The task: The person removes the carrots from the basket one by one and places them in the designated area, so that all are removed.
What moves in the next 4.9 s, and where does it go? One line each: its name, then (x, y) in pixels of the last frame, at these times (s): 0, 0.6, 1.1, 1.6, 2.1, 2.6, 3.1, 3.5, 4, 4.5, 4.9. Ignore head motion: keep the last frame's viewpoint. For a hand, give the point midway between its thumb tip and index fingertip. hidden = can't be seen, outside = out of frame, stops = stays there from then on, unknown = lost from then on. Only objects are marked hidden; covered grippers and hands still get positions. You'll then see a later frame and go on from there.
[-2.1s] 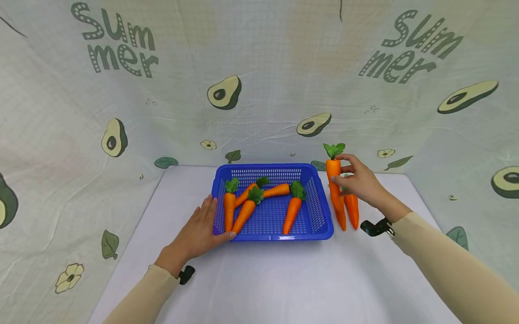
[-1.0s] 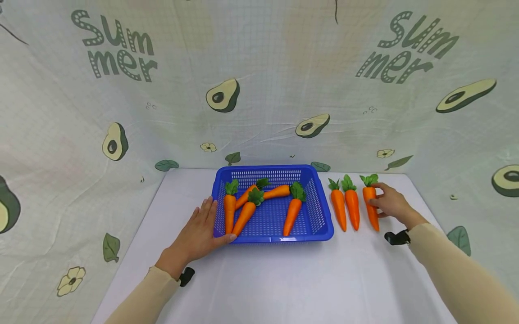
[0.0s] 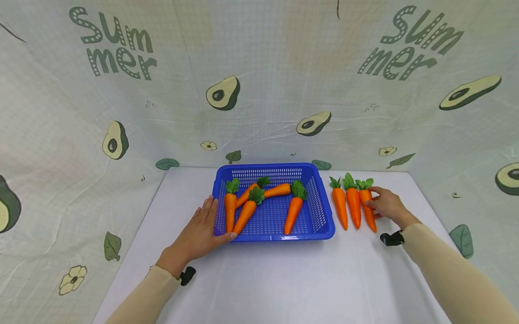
right hand: (373, 198) (373, 199) (374, 198) (375, 199) (376, 198) (367, 185) (308, 173) (262, 189) (248, 208) (248, 208) (255, 207)

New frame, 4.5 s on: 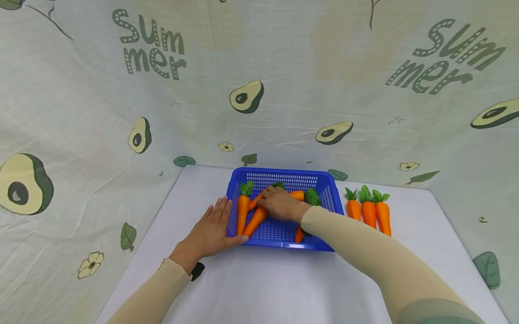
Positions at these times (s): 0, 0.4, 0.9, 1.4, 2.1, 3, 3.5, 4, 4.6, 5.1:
orange toy carrot with green leaves: (258, 218) (263, 214) (282, 198) (303, 198) (316, 195) (326, 196) (340, 194) (373, 199) (410, 206) (410, 217)
right hand: (261, 211) (270, 211) (285, 200) (308, 200) (319, 199) (326, 190) (339, 186) (372, 188) (409, 197) (411, 211)

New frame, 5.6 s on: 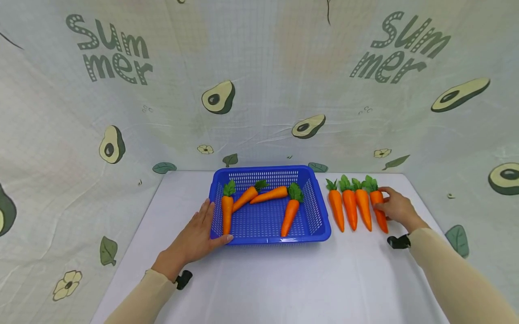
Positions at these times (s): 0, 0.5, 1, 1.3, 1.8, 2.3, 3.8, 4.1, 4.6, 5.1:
orange toy carrot with green leaves: (379, 205) (376, 206) (374, 205) (367, 207) stops
orange toy carrot with green leaves: (291, 212) (291, 212) (291, 212) (291, 212) (291, 212) (291, 212) (284, 216) (275, 212) (274, 212) (277, 206)
right hand: (382, 200) (380, 201) (383, 199) (382, 190) (344, 171) (296, 189) (277, 213) (275, 207) (272, 210) (274, 205)

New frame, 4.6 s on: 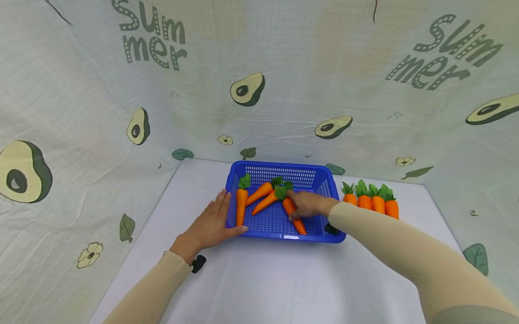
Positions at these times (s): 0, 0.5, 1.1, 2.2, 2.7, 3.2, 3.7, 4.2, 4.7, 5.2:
orange toy carrot with green leaves: (291, 210) (296, 204) (303, 194) (369, 194) (376, 230) (373, 246) (372, 248) (372, 248) (374, 249) (375, 255)
right hand: (288, 208) (291, 203) (299, 189) (367, 185) (375, 225) (371, 242) (370, 244) (370, 246) (372, 244) (370, 209)

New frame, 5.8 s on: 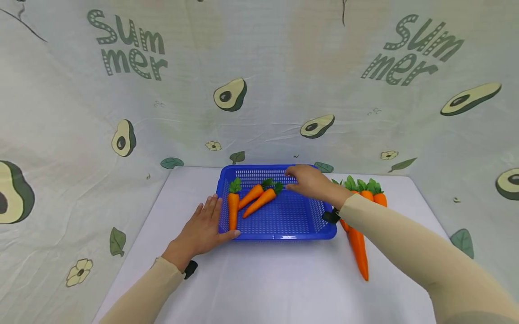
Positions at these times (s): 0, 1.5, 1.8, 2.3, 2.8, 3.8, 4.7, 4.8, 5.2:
orange toy carrot with green leaves: (265, 197) (265, 196) (270, 191) (280, 187) (286, 189) (294, 187) (318, 191) (323, 192) (348, 194)
right hand: (287, 183) (273, 194) (280, 192) (285, 188) (290, 192) (295, 185) (318, 181) (323, 182) (349, 186)

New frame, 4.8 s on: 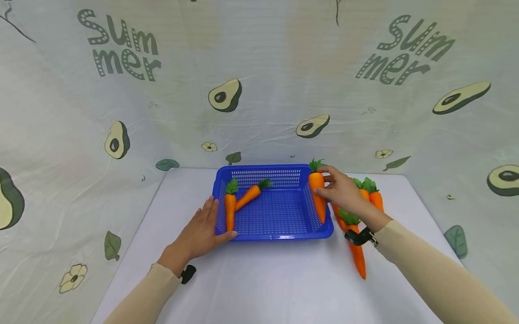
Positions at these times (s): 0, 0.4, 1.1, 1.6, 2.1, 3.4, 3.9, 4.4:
orange toy carrot with green leaves: (318, 190) (343, 191) (376, 226) (373, 237) (371, 239) (370, 246) (370, 246) hidden
right hand: (319, 181) (344, 184) (376, 218) (374, 231) (371, 235) (349, 190) (286, 177) (254, 190)

